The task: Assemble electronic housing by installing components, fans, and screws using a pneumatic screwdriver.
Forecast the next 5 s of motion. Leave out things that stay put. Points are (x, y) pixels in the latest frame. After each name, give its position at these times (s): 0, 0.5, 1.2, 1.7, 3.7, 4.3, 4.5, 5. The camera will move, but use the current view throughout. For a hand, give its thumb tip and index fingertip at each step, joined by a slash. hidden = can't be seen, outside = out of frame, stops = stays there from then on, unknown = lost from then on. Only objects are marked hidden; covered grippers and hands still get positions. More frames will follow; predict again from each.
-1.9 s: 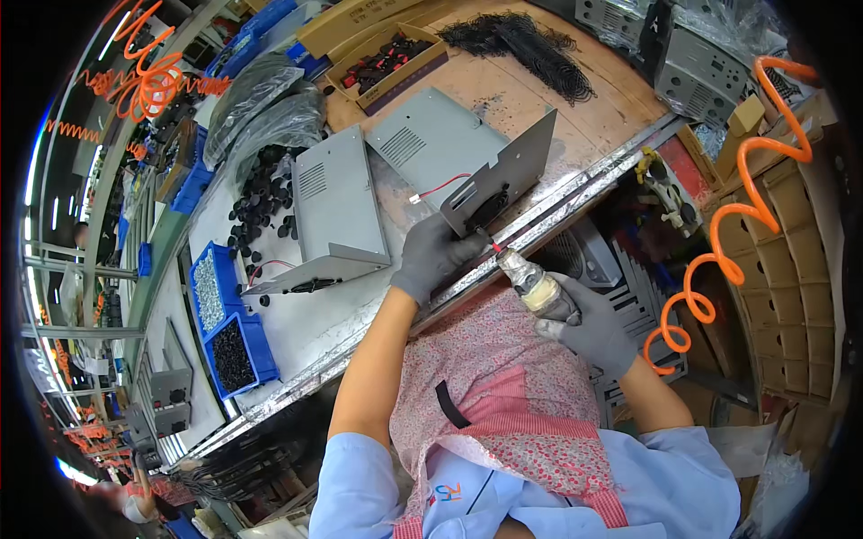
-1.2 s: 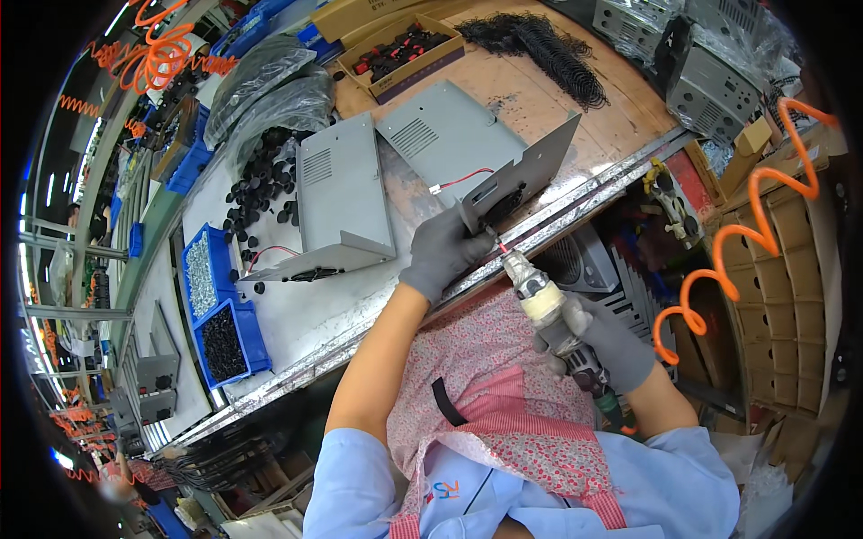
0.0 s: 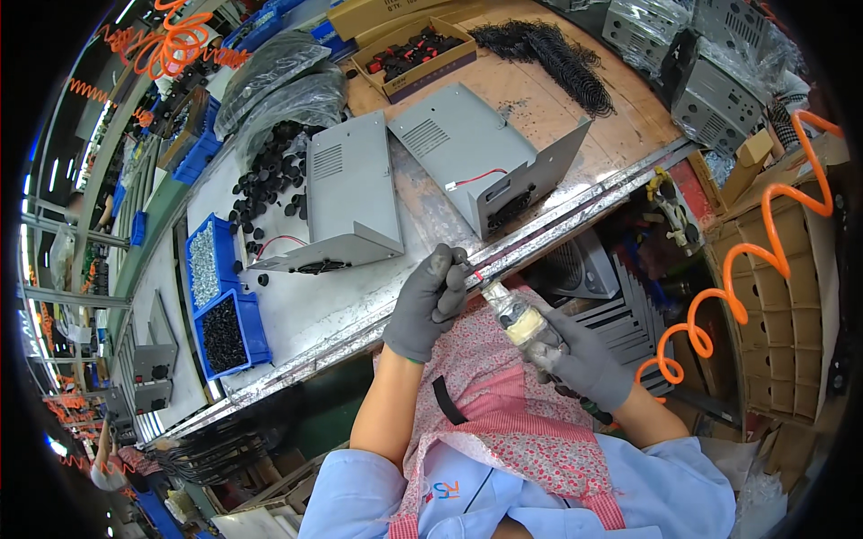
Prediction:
pneumatic screwdriver: (535, 337) (534, 339) (550, 312) (549, 321) (566, 308) (576, 286) (577, 280) (681, 252)
left hand: (438, 254)/(459, 257) (447, 253)/(471, 259) (466, 220)/(482, 232) (442, 226)/(471, 226) (453, 234)/(469, 237) (501, 238)/(492, 219) (500, 235)/(491, 216) (205, 334)/(195, 330)
right hand: (532, 353)/(526, 309) (534, 353)/(522, 314) (545, 321)/(542, 292) (545, 330)/(540, 297) (564, 323)/(561, 289) (576, 290)/(569, 268) (576, 288)/(569, 267) (674, 270)/(694, 241)

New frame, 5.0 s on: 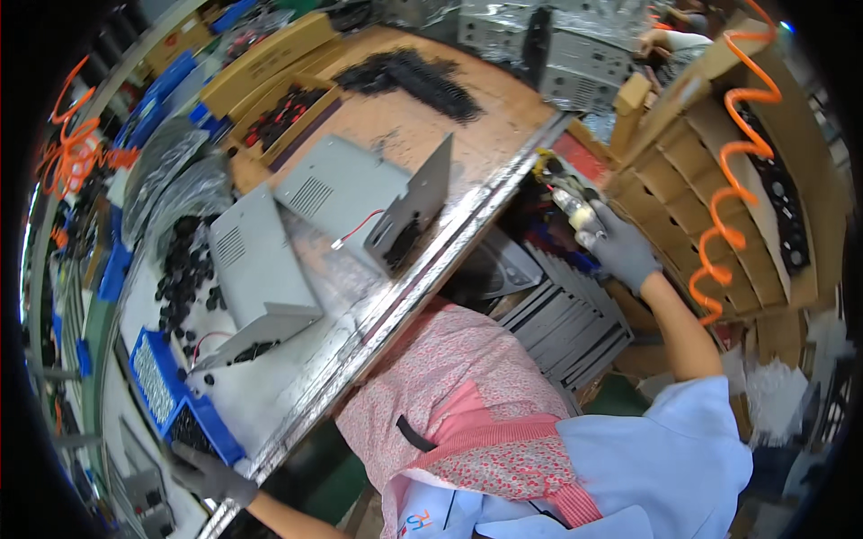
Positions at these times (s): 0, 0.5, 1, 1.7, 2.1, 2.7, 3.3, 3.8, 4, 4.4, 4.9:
pneumatic screwdriver: (584, 220) (569, 175) (548, 152) stops
gray metal housing with fan: (371, 202) (371, 202) (370, 201) (369, 262) (359, 251) (353, 250) (346, 242) (330, 244) (327, 244) (321, 243) (320, 233)
red and black rocker switch: hidden hidden hidden hidden hidden hidden (258, 142) (371, 298) (362, 307) (335, 302) (328, 312)
red and black rocker switch: hidden hidden hidden hidden hidden hidden hidden hidden (398, 307) (379, 306) (390, 266)
left hand: (175, 446)/(165, 445) (219, 455)/(200, 449) (420, 257)/(375, 235) (399, 342)/(362, 311) (376, 336)/(354, 304) (375, 329)/(347, 301) (377, 318)/(346, 295) (343, 313)/(321, 286) (349, 322)/(327, 287) (359, 311)/(333, 282) (359, 279)/(324, 248)
right hand: (584, 238)/(596, 204) (592, 176)/(593, 163) (424, 111)/(422, 99) (275, 138)/(276, 123) (272, 87)/(273, 85) (290, 127)/(274, 126) (264, 124)/(266, 123) (380, 302)/(370, 278) (378, 318)/(362, 286) (372, 305)/(339, 269) (380, 268)/(364, 245)

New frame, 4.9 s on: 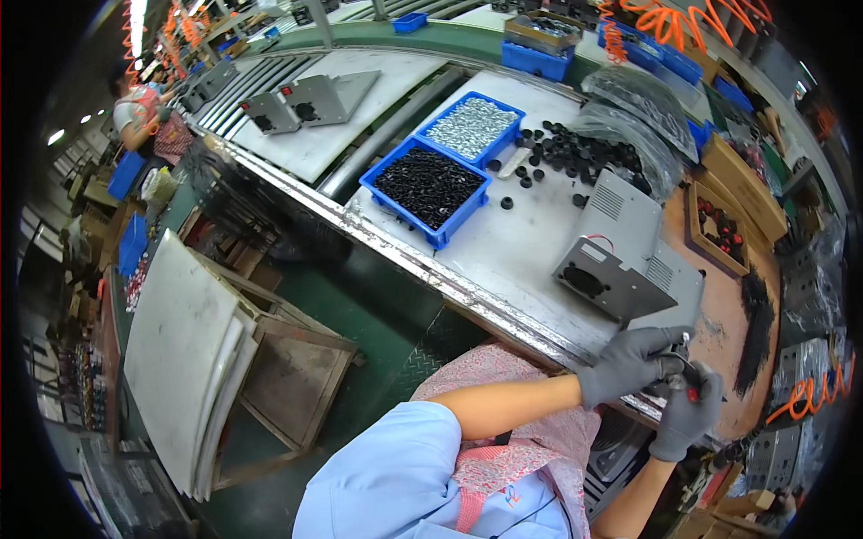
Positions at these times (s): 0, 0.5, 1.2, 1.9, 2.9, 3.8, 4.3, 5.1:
red and black rocker switch: (692, 393) (615, 331) (598, 300) (606, 282) (585, 273) stops
white square board: (337, 108) (337, 108) (337, 108) (337, 108) (337, 112) (240, 86) stops
white square board: (178, 350) (178, 350) (178, 350) (178, 350) (178, 350) (178, 350) (150, 353) (156, 352)
left hand: (676, 370)/(686, 333) (599, 337)/(611, 328) (571, 285)/(568, 259) (590, 300)/(590, 261) (342, 199)/(320, 179) (321, 207)/(311, 199) (229, 302)/(242, 283) (236, 294)/(248, 283)
right hand: (677, 379)/(694, 365) (593, 345)/(630, 307) (574, 308)/(600, 284) (597, 303)/(631, 292) (540, 351)/(540, 336) (514, 322)/(519, 313) stops

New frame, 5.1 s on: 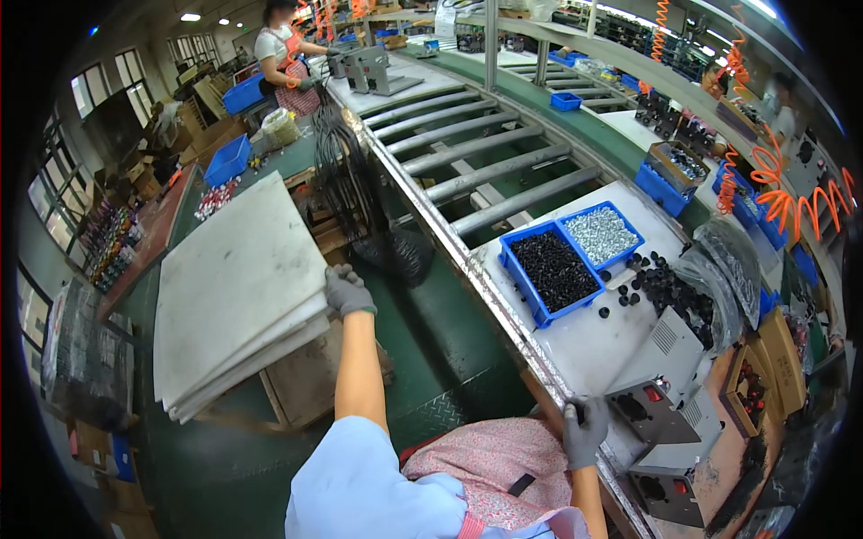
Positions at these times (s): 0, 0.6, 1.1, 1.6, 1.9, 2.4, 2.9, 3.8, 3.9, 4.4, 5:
gray metal housing with fan: (678, 461) (678, 461) (678, 461) (678, 461) (678, 461) (678, 461) (678, 461) (680, 455) (683, 447) (704, 469) (657, 311)
gray metal housing with fan: (658, 380) (658, 380) (658, 380) (658, 380) (658, 380) (658, 380) (658, 380) (658, 380) (664, 370) (623, 224) (400, 109)
white square board: (236, 283) (255, 290) (314, 311) (401, 282) (449, 193) (496, 154) (489, 150) (494, 157) stops
left hand: (323, 270)/(340, 267) (358, 322)/(370, 325) (395, 413)/(403, 422) (363, 265)/(391, 264) (386, 217)/(421, 211) (477, 258)/(467, 231) (456, 217)/(442, 193) (636, 387)/(672, 354) (647, 416)/(667, 402) (580, 225)/(582, 211) (481, 232)/(476, 208)
right hand: (572, 409)/(574, 406) (499, 379)/(500, 370) (448, 379)/(449, 385) (525, 380)/(507, 389) (461, 359)/(446, 352) (593, 416)/(591, 408) (590, 435)/(592, 426) (669, 516)/(691, 502) (674, 519)/(690, 510) outside/(699, 538) (707, 407)/(722, 402)

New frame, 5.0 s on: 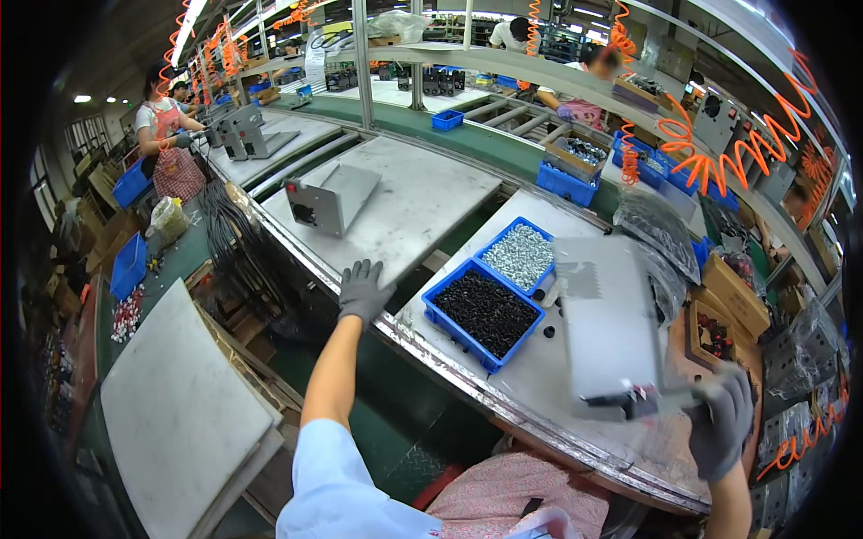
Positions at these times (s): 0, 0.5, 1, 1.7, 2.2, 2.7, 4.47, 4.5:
gray metal housing with fan: (614, 337) (378, 209) (336, 178) stops
white square board: (388, 205) (366, 203) (338, 202) stops
white square board: (182, 404) (182, 404) (182, 404) (175, 423) (189, 429) (311, 448) (400, 220) (402, 220)
left hand: (391, 287)/(378, 262) (377, 287)/(366, 263) (340, 288)/(339, 279) (259, 420)/(279, 405) (276, 435)/(303, 434) (413, 482)/(422, 483) (342, 286)/(350, 277) (350, 292)/(351, 283)
right hand: (689, 399)/(704, 391) (408, 204)/(400, 190) (586, 435)/(586, 426) (601, 450)/(598, 448) (593, 451)/(591, 448) (447, 463)/(443, 443) (537, 420)/(525, 415) (546, 423)/(535, 419)

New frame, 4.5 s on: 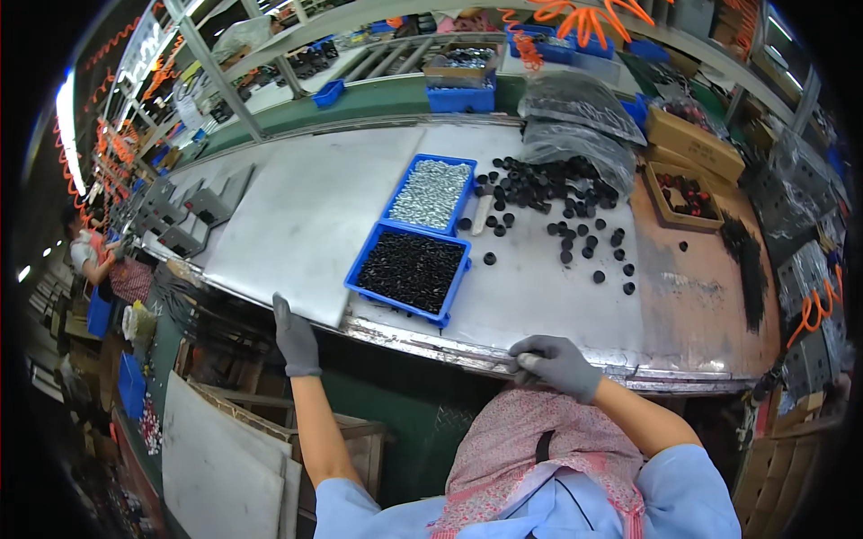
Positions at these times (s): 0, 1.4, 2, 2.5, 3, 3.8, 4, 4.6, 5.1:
white square board: (307, 216) hidden hidden hidden hidden (412, 199) stops
bent gray vented metal panel: hidden outside outside outside (701, 435) (693, 334) (652, 321) (655, 338) (669, 335)
bent gray vented metal panel: hidden outside outside outside (712, 454) (707, 359) (712, 369) (730, 399) (710, 339)
right hand: (524, 359)/(512, 356) (594, 537)/outside outside outside (701, 470)/(716, 453) (712, 381)/(733, 351) (720, 385)/(741, 357) (743, 424)/(748, 423) (732, 373)/(737, 367)

